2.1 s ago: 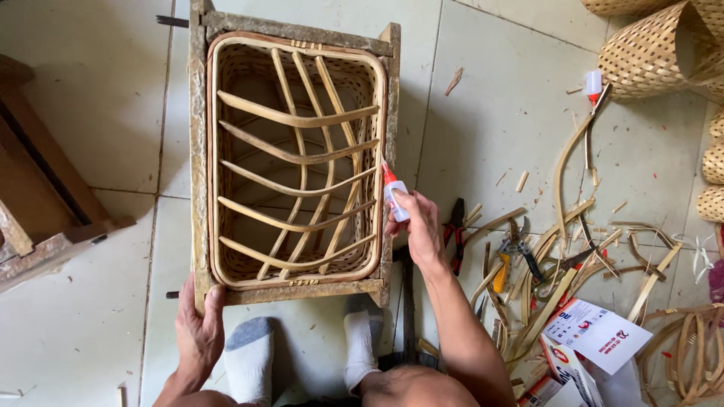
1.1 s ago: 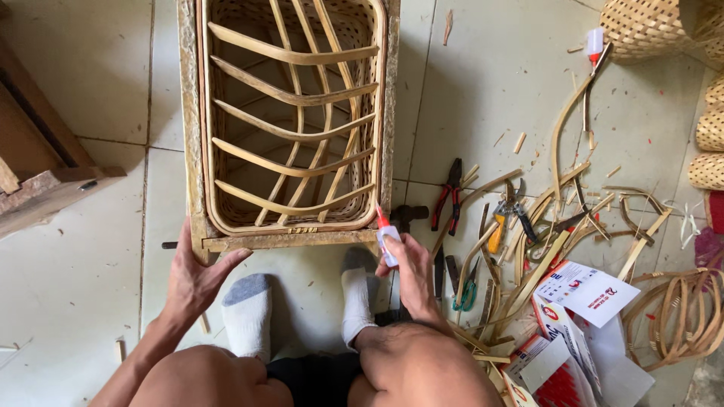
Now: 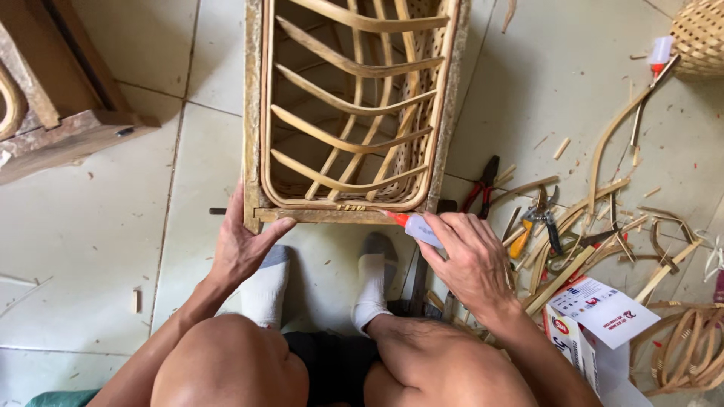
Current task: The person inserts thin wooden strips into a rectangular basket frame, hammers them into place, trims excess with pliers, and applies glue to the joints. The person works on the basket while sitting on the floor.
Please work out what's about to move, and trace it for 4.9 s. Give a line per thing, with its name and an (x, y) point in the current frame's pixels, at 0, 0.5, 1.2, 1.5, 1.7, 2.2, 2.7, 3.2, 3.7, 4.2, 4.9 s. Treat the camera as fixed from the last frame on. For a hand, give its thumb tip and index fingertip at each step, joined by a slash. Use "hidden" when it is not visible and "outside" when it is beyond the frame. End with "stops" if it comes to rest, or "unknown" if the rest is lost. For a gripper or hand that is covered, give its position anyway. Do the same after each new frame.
rectangular woven basket in wooden frame: (356, 85) (367, 88) (374, 92) (380, 89) (383, 90) (384, 94) (383, 89) (376, 89) (379, 87) (369, 88) (358, 92)
small glue bottle with red nozzle: (420, 228) (390, 234) (360, 238) (339, 232) (345, 226) (285, 177) (270, 172) (301, 96) (288, 81) outside outside
left hand: (291, 223)/(253, 171) (287, 223)/(252, 175) (291, 228)/(252, 182) (289, 224)/(250, 181) (285, 223)/(253, 181) (282, 218)/(255, 180) (284, 217)/(256, 180) (284, 210)/(257, 178) (285, 206)/(259, 174) (282, 202)/(254, 167) (278, 194)/(253, 160)
right hand: (425, 243)/(429, 216) (399, 246)/(399, 218) (366, 249)/(364, 222) (347, 244)/(345, 219) (351, 229)/(350, 207) (299, 167)/(280, 156) (276, 168)/(262, 157) (316, 84)/(301, 75) (293, 68)/(285, 58) outside outside

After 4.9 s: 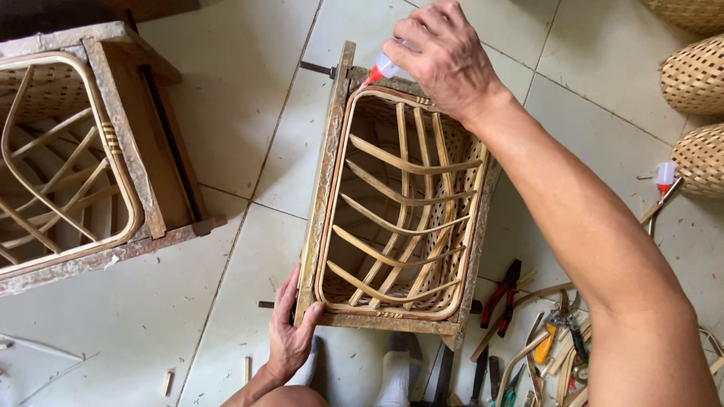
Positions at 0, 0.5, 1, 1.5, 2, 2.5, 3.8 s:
rectangular woven basket in wooden frame: (398, 201) (398, 199) (398, 202) (394, 199) (391, 198) (386, 200) (360, 198)
small glue bottle with red nozzle: (386, 66) (382, 64) (363, 96) (362, 85) (438, 89) (449, 96) (534, 231)
left hand: (318, 303)/(299, 267) (314, 300)/(296, 264) (315, 299)/(297, 263) (313, 297)/(295, 262) (311, 297)/(293, 262) (308, 298)/(292, 264) (239, 324)/(216, 289)
right hand: (400, 48)/(395, 48) (395, 48)/(395, 51) (370, 77)/(361, 75) (372, 64)/(365, 65) (441, 103)/(448, 74) (451, 113)/(459, 90) (522, 227)/(530, 228)

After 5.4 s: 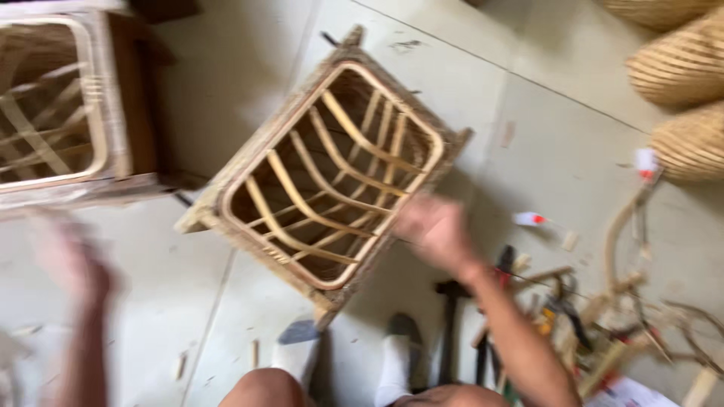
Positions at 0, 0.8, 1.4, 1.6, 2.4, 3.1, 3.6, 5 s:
rectangular woven basket in wooden frame: (328, 175) (314, 243) (326, 266) (285, 269) (72, 332) (37, 322) stops
rectangular woven basket in wooden frame: (151, 23) (151, 23) (151, 23) (151, 23) (151, 23) (151, 23) outside (305, 130)
right hand: (408, 227)/(406, 223) (434, 239)/(440, 238) (456, 241)/(444, 257) (410, 248)/(412, 256) (360, 286)/(348, 284) (397, 159)/(394, 147) (383, 125)/(394, 107) (417, 213)/(428, 193)

